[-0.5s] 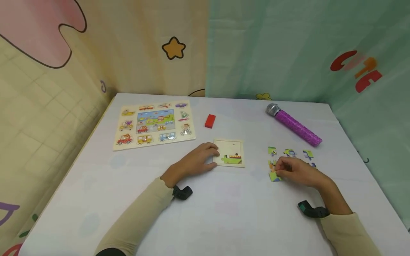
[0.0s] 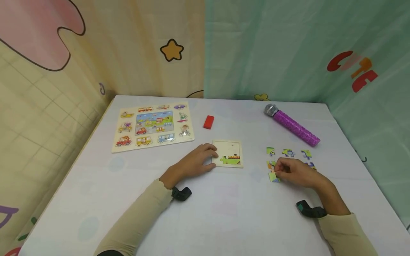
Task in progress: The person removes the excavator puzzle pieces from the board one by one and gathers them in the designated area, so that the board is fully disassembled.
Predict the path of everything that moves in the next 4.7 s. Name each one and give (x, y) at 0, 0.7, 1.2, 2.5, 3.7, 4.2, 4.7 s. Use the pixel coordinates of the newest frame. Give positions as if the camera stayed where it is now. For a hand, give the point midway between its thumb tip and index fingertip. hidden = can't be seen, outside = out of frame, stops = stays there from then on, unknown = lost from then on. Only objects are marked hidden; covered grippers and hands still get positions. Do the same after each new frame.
green puzzle piece with side tabs: (227, 161) (227, 161) (227, 161) (228, 160) (294, 179) stops
right hand: (277, 175) (279, 179) (255, 172) (232, 156) (297, 178) stops

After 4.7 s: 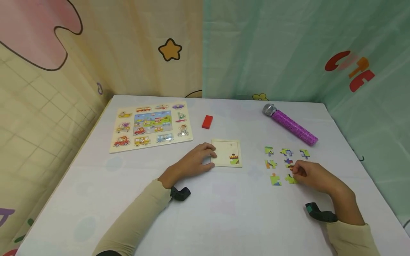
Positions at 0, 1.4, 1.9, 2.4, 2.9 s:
green and red corner puzzle piece: (234, 159) (235, 159) (235, 161) (272, 164) (312, 180)
right hand: (294, 177) (233, 161) (234, 159) (272, 161) (313, 176)

